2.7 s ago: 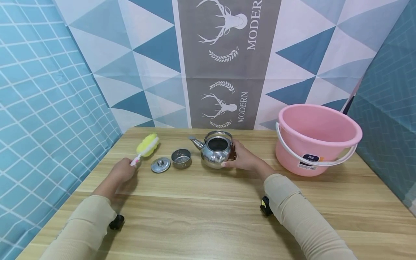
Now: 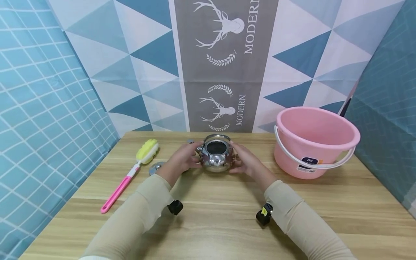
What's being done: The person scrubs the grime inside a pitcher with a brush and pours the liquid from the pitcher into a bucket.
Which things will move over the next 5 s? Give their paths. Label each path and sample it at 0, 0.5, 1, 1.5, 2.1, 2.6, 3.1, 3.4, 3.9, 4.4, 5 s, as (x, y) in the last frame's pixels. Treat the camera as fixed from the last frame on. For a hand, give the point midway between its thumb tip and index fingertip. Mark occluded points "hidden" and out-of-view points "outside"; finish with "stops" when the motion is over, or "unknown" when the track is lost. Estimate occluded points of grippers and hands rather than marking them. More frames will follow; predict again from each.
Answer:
stainless steel teapot pitcher: (216, 154) (216, 154) (218, 153) (222, 147) (228, 137) (234, 129) (247, 120) (256, 115) (274, 111) (291, 109) (299, 104)
left hand: (192, 144) (197, 143) (199, 142) (203, 136) (207, 127) (212, 118) (222, 107) (232, 101) (251, 97) (268, 96) (280, 91)
right hand: (230, 144) (229, 145) (232, 144) (236, 138) (242, 128) (247, 120) (261, 108) (271, 103) (291, 98) (308, 100) (319, 98)

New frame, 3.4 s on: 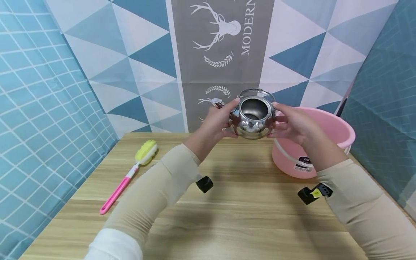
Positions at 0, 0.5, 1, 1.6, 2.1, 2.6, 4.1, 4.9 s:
stainless steel teapot pitcher: (253, 116) (270, 111) (287, 109) (294, 104) (295, 102) (297, 99) (303, 98) (306, 96)
left hand: (229, 102) (247, 97) (265, 96) (276, 91) (276, 90) (282, 92) (295, 97) (297, 97)
right hand: (268, 104) (287, 99) (303, 100) (314, 98) (314, 98) unknown

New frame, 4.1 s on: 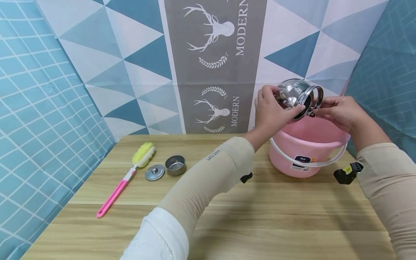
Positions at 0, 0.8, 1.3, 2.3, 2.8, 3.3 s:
stainless steel teapot pitcher: (297, 97) (300, 95) (301, 94) (304, 91) (306, 90) (307, 88)
left hand: (288, 97) (291, 97) (293, 96) (297, 95) stops

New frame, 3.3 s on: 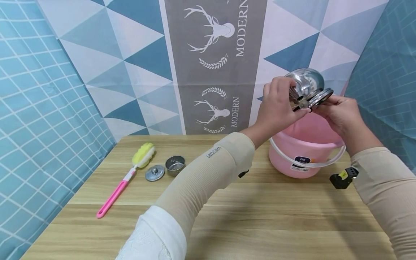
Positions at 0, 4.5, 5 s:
stainless steel teapot pitcher: (307, 89) (323, 90) (321, 91)
left hand: (299, 96) (314, 104) (309, 105)

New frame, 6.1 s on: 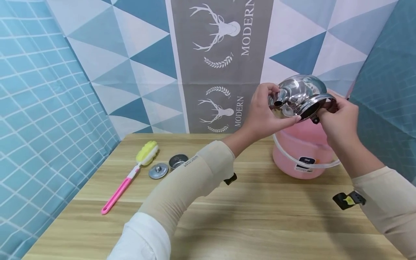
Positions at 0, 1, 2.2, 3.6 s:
stainless steel teapot pitcher: (303, 97) (267, 116) (236, 153) (227, 165)
left hand: (286, 104) (243, 112) (214, 141) (205, 155)
right hand: (317, 100) (282, 115) (248, 151) (236, 158)

